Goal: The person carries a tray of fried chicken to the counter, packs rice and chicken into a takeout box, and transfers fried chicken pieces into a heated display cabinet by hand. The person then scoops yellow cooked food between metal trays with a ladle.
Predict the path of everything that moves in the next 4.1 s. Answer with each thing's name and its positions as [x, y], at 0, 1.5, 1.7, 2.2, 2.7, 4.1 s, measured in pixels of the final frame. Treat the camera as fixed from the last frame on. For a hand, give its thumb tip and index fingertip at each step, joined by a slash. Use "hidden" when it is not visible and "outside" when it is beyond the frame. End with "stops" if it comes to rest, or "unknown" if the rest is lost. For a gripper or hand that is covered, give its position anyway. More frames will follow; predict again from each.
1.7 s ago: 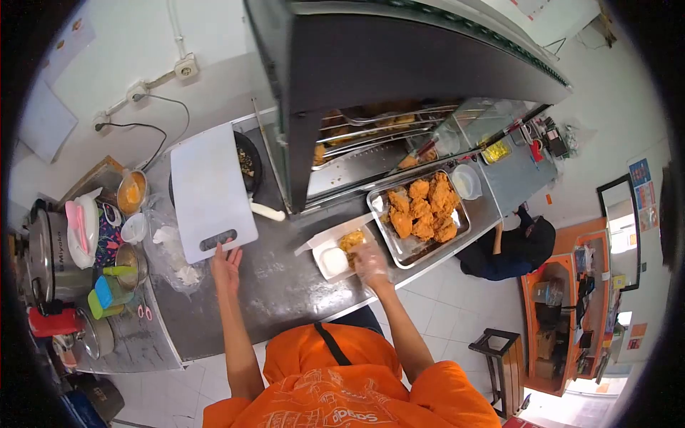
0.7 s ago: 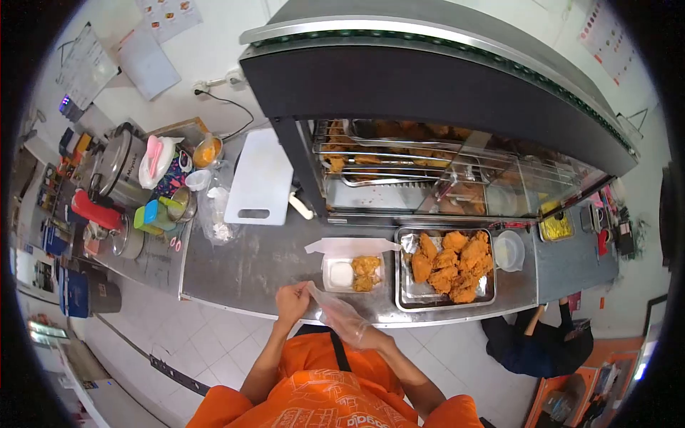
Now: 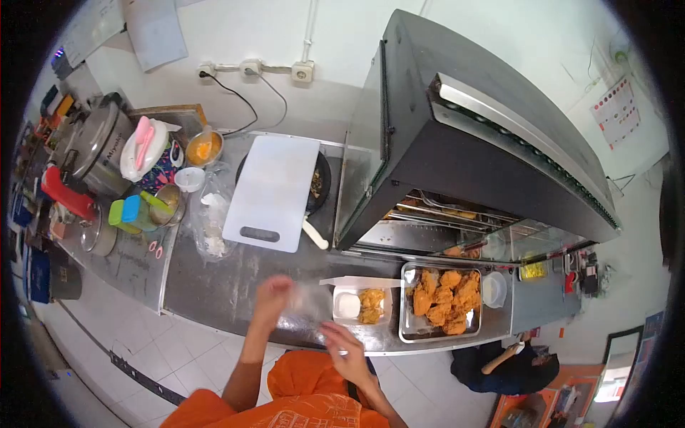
takeout box of rice and chicken: [360, 304] [371, 314] [428, 326] [519, 318] [529, 303] [529, 303]
sliding glass cabinet door: [484, 242] [484, 242] [484, 242] [484, 242] [491, 231] [426, 228]
sliding glass cabinet door: [541, 244] [541, 244] [541, 244] [541, 244] [543, 247] [478, 239]
left hand: [295, 290]/[292, 283] [343, 307]/[334, 295] [413, 327]/[407, 307] [433, 334]/[426, 320] [477, 256]/[475, 256] [375, 252]/[369, 252]
right hand: [331, 340]/[326, 328] [413, 309]/[404, 304] [460, 322]/[449, 320] [533, 326]/[529, 323] [551, 269]/[555, 266] [514, 257]/[511, 246]

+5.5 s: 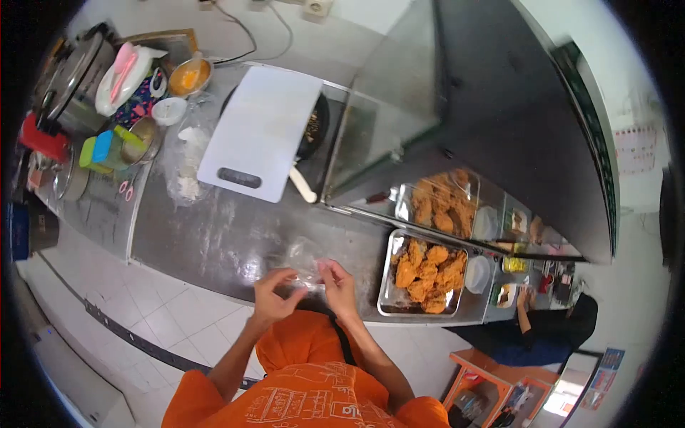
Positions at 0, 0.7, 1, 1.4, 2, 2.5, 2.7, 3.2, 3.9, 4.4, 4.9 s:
left hand: [297, 282]/[296, 275] [440, 323]/[446, 320] [460, 328]/[463, 325] [453, 326]/[452, 323] [450, 335]/[455, 328] [389, 345]/[385, 347] [389, 344]/[384, 345] [385, 334]/[380, 335] [395, 328]/[387, 330] [389, 332]/[380, 331] [388, 330]/[378, 330]
right hand: [321, 266]/[317, 264] [435, 295]/[425, 291] [470, 300]/[455, 292] [461, 290]/[443, 276] [493, 277]/[490, 265] [523, 227]/[521, 219] [522, 227]/[521, 221] [518, 218]/[525, 205] [517, 227]/[514, 224] [523, 223]/[518, 216] [517, 211]/[516, 199]

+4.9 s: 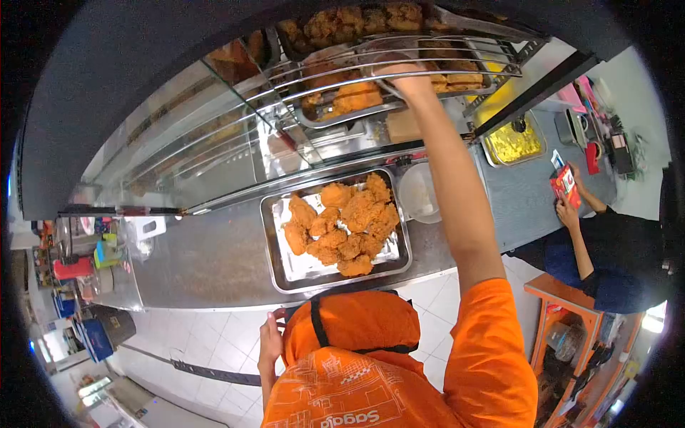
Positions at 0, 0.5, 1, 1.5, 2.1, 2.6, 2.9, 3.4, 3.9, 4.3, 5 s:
fried chicken piece: [354, 266] [354, 266] [350, 267] [344, 273] [378, 66] hidden hidden hidden hidden hidden hidden
fried chicken piece: [349, 248] [349, 248] [349, 248] [349, 248] [349, 248] [349, 248] [345, 249] [345, 221] [393, 62] hidden hidden
left hand: [268, 313]/[284, 312] [268, 304]/[281, 300] [281, 291]/[290, 285] [275, 296]/[285, 287] [260, 297]/[270, 288] [267, 300]/[273, 293] [274, 295]/[279, 286] [263, 306]/[268, 299] [262, 304]/[268, 296] [267, 308]/[269, 301] [284, 297]/[286, 287]
right hand: [362, 71]/[368, 56] [356, 238]/[358, 227] [355, 278]/[361, 255] [355, 281]/[351, 263] [375, 73]/[380, 69] [366, 220]/[365, 209] [348, 257]/[339, 243] [357, 217]/[355, 200] [396, 59]/[405, 51] [396, 177]/[395, 168] [359, 219]/[348, 209]

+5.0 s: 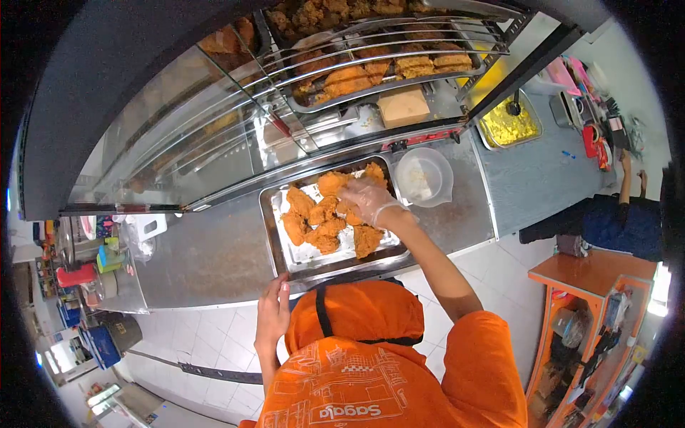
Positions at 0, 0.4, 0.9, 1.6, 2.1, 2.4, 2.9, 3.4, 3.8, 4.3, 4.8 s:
fried chicken piece: [355, 201] [358, 180] [400, 60] hidden hidden hidden hidden hidden hidden hidden hidden
fried chicken piece: [375, 174] [375, 174] [375, 174] [375, 174] [360, 187] [357, 152] [403, 73] hidden hidden hidden hidden
left hand: [285, 285]/[286, 276] [276, 289]/[279, 280] [275, 287]/[278, 278] [282, 284]/[282, 276] [273, 287]/[275, 279] [273, 290]/[275, 283] [270, 296]/[273, 290] [271, 293]/[274, 287] [268, 293]/[272, 288] [266, 295]/[268, 290] [280, 284]/[279, 274]
right hand: [357, 205]/[345, 196] [377, 177]/[372, 173] [413, 58]/[410, 57] [370, 182]/[370, 166] [361, 195]/[359, 165] [381, 150]/[383, 135] [404, 61]/[404, 60] [361, 73]/[388, 66] [388, 41]/[401, 39] [399, 88]/[393, 82] [387, 214]/[372, 187]

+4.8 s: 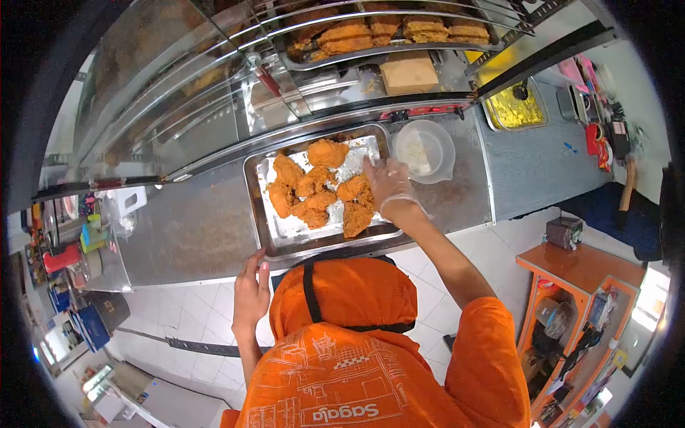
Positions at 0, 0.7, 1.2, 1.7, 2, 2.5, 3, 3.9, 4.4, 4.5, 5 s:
metal tray packed with rows of fried chicken: [387, 30] [387, 30] [387, 30] [387, 30] [387, 30] [387, 30] [387, 30] [399, 19] [402, 20] [400, 17] [392, 22]
fried chicken piece: [369, 195] [361, 195] [375, 198] [462, 37] [441, 11] hidden hidden hidden hidden hidden hidden
left hand: [264, 263]/[263, 251] [275, 268]/[275, 256] [275, 264]/[273, 254] [272, 263]/[271, 253] [269, 263]/[268, 253] [276, 263]/[274, 253] [313, 232]/[318, 222] [396, 113]/[385, 68] [364, 86]/[369, 92] [351, 78]/[358, 83] [331, 93]/[341, 90]
right hand: [383, 188]/[368, 158] [365, 209]/[378, 179] [370, 211]/[379, 184] [435, 24]/[476, 29] [427, 8]/[435, 3] [374, 193]/[367, 183] [353, 175]/[354, 179] [434, 31]/[429, 41] [433, 37]/[424, 48] [428, 32]/[419, 45] [420, 49]/[415, 65]

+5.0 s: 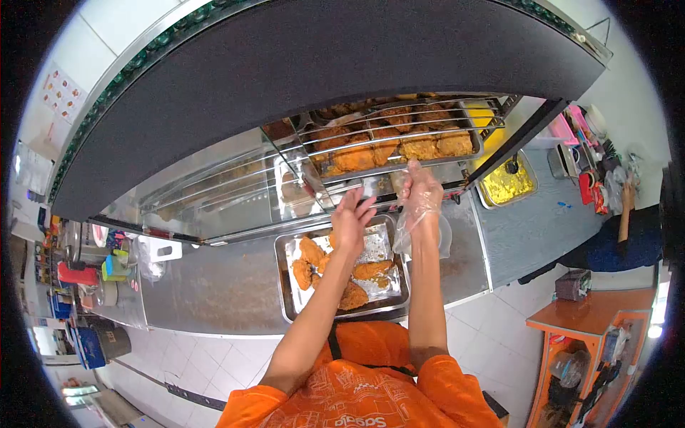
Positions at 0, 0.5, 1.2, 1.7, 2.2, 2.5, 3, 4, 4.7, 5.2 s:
metal tray packed with rows of fried chicken: [392, 141] [392, 144] [391, 146] [404, 147] [393, 162] stops
fried chicken piece: [353, 296] [353, 296] [353, 296] [353, 296] [353, 296] [353, 296] [358, 288] [393, 152] [382, 135] hidden
left hand: [349, 194]/[356, 189] [352, 207]/[362, 204] [314, 193]/[306, 207] [302, 174]/[293, 200] [356, 205]/[358, 206] [368, 189]/[372, 194] [356, 206]/[364, 201] [359, 189]/[367, 194] [353, 190]/[360, 192] [351, 190]/[360, 196]
right hand: [412, 160]/[409, 173] [424, 159]/[422, 171] [425, 163]/[425, 179] [418, 169]/[416, 187] [403, 194]/[394, 210] [356, 273]/[363, 265] [346, 304]/[358, 283] [380, 196]/[391, 144] [367, 136]/[381, 124] [383, 212]/[382, 200]

